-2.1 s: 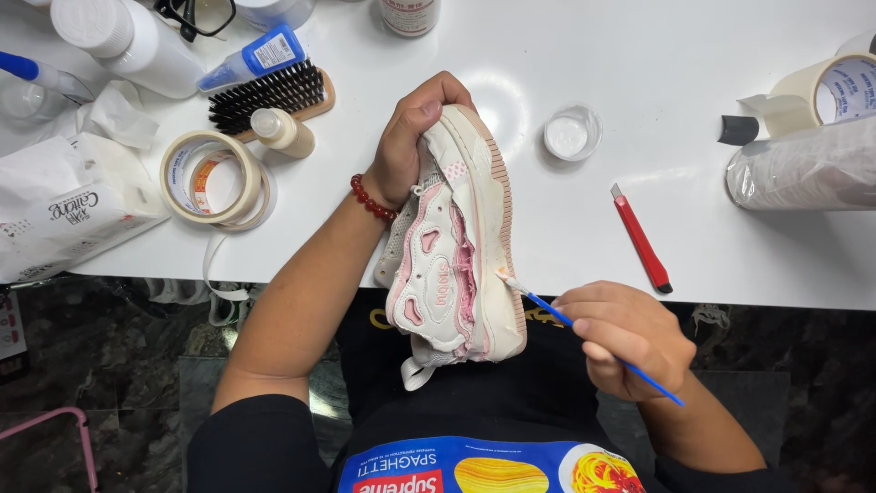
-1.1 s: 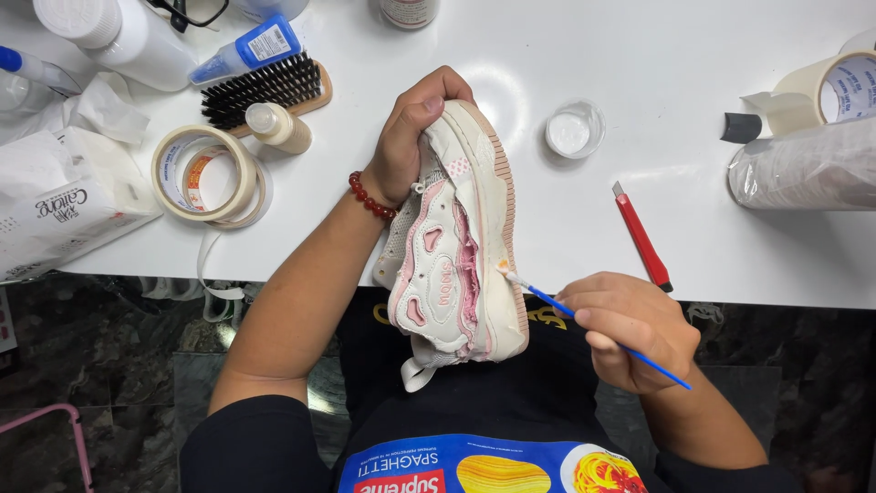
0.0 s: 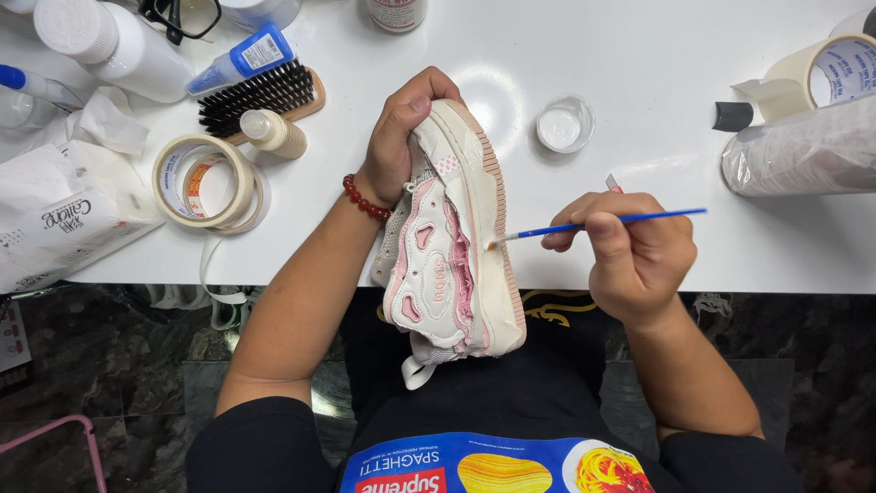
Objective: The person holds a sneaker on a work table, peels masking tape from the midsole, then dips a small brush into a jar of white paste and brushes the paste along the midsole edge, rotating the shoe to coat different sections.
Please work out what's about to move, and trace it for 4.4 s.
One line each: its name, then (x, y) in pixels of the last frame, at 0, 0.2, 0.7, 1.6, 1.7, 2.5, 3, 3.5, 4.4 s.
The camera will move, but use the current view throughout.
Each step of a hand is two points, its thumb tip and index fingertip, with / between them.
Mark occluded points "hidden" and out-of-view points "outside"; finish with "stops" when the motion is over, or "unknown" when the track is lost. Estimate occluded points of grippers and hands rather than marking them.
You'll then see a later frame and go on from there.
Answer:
small blue paintbrush: (598, 226) (591, 282) (598, 238) (604, 262) (587, 283) (586, 263) (596, 256) (570, 272) (577, 244)
right hand: (594, 217)/(578, 216) (606, 277)/(590, 252) (606, 234)/(588, 237) (620, 257)/(601, 236) (588, 273)/(580, 254) (579, 255)/(579, 235) (598, 257)/(593, 231) (565, 269)/(567, 248) (572, 248)/(568, 222)

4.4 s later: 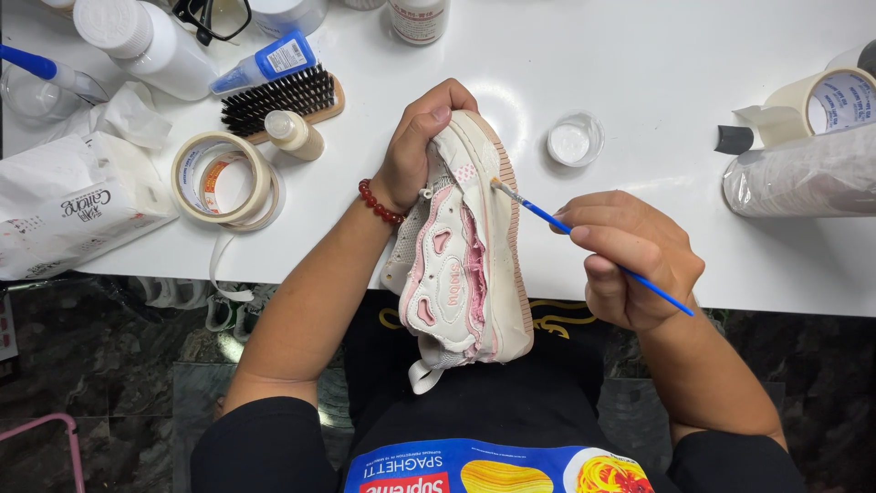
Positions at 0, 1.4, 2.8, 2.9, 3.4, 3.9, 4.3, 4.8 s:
small blue paintbrush: (593, 248) (595, 297) (586, 306) (588, 316) (586, 320) (619, 255) (592, 342) (595, 349)
right hand: (588, 252)/(584, 227) (571, 291)/(569, 275) (571, 296)/(570, 283) (568, 307)/(569, 297) (565, 312)/(567, 301) (620, 245)/(601, 230) (563, 342)/(568, 321) (564, 359)/(569, 329)

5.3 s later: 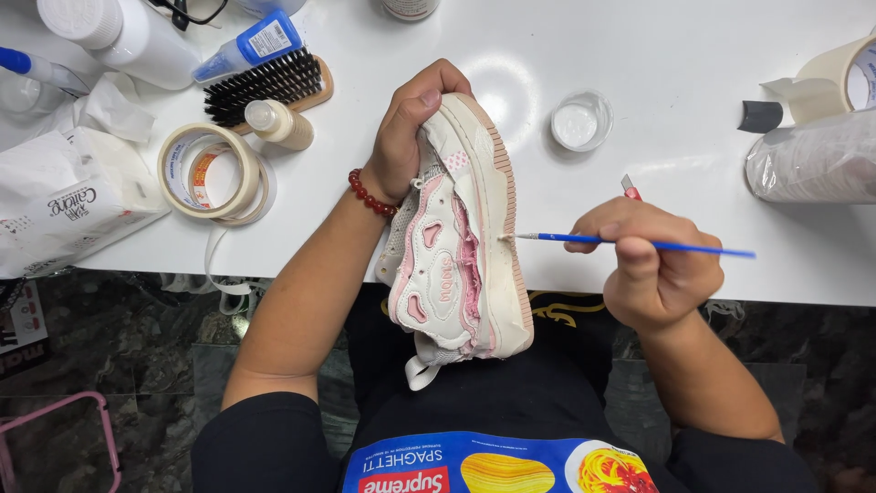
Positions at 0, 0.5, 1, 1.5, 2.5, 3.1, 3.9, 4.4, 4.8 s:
small blue paintbrush: (628, 245) (612, 332) (609, 332) (636, 364) (600, 255) (611, 274) (600, 357) (609, 253) (608, 251)
right hand: (632, 232)/(610, 223) (598, 336)/(599, 307) (596, 327)/(596, 303) (612, 358)/(626, 333) (591, 241)/(579, 247) (599, 264)/(591, 258) (574, 358)/(580, 334) (593, 242)/(588, 250) (593, 238)/(588, 246)

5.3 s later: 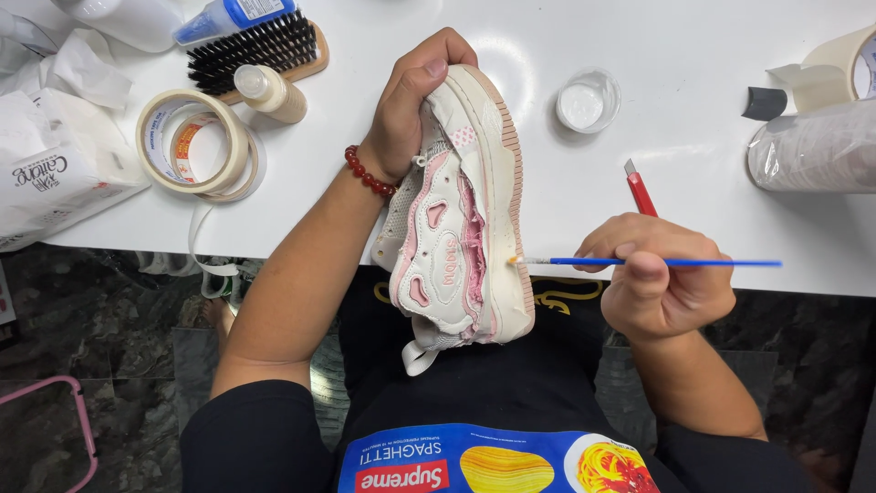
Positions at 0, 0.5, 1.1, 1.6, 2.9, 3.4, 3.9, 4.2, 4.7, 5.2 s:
small blue paintbrush: (645, 262) (623, 314) (589, 332) (623, 322) (612, 334) (609, 324) (595, 325) (597, 343) (604, 351) (635, 336)
right hand: (644, 251)/(628, 237) (621, 326)/(623, 283) (562, 339)/(570, 298) (616, 332)/(599, 300) (592, 338)/(588, 306) (587, 334)/(586, 301) (576, 330)/(576, 299) (578, 349)/(576, 319) (582, 358)/(582, 326) (607, 353)/(594, 323)

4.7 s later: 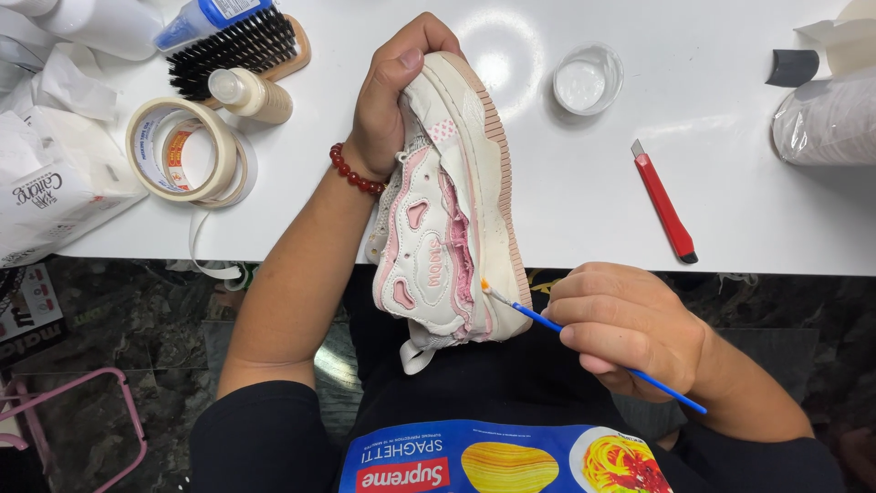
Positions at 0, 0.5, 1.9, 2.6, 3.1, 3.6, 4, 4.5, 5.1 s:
small blue paintbrush: (594, 349) (630, 332) (637, 265) (632, 278) (592, 265) (598, 277) (616, 262) (599, 397) (605, 409)
right hand: (571, 358)/(571, 323) (600, 351)/(587, 319) (653, 249)/(623, 252) (661, 265)/(631, 267) (615, 248)/(588, 258) (625, 256)/(602, 273) (635, 241)/(612, 258) (595, 405)/(594, 365) (582, 416)/(582, 375)

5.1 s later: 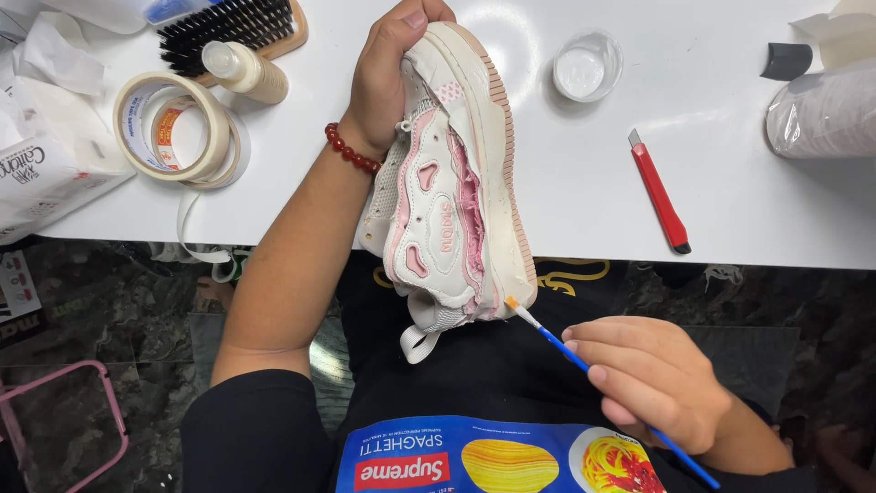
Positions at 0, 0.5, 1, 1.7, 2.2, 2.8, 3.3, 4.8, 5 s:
small blue paintbrush: (613, 393) (635, 348) (634, 219) (609, 246) (610, 203) (621, 245) (623, 240) (612, 312) (616, 320)
left hand: (413, 18)/(453, 38) (409, 15)/(446, 40) (403, 13)/(443, 39) (397, 8)/(442, 40) (404, 7)/(445, 42) stops
right hand: (590, 400)/(590, 359) (627, 354)/(621, 326) (647, 223)/(622, 188) (599, 247)/(592, 218) (617, 198)/(601, 170) (607, 235)/(600, 214) (608, 227)/(603, 211) (584, 303)/(587, 278) (587, 324)/(586, 297)

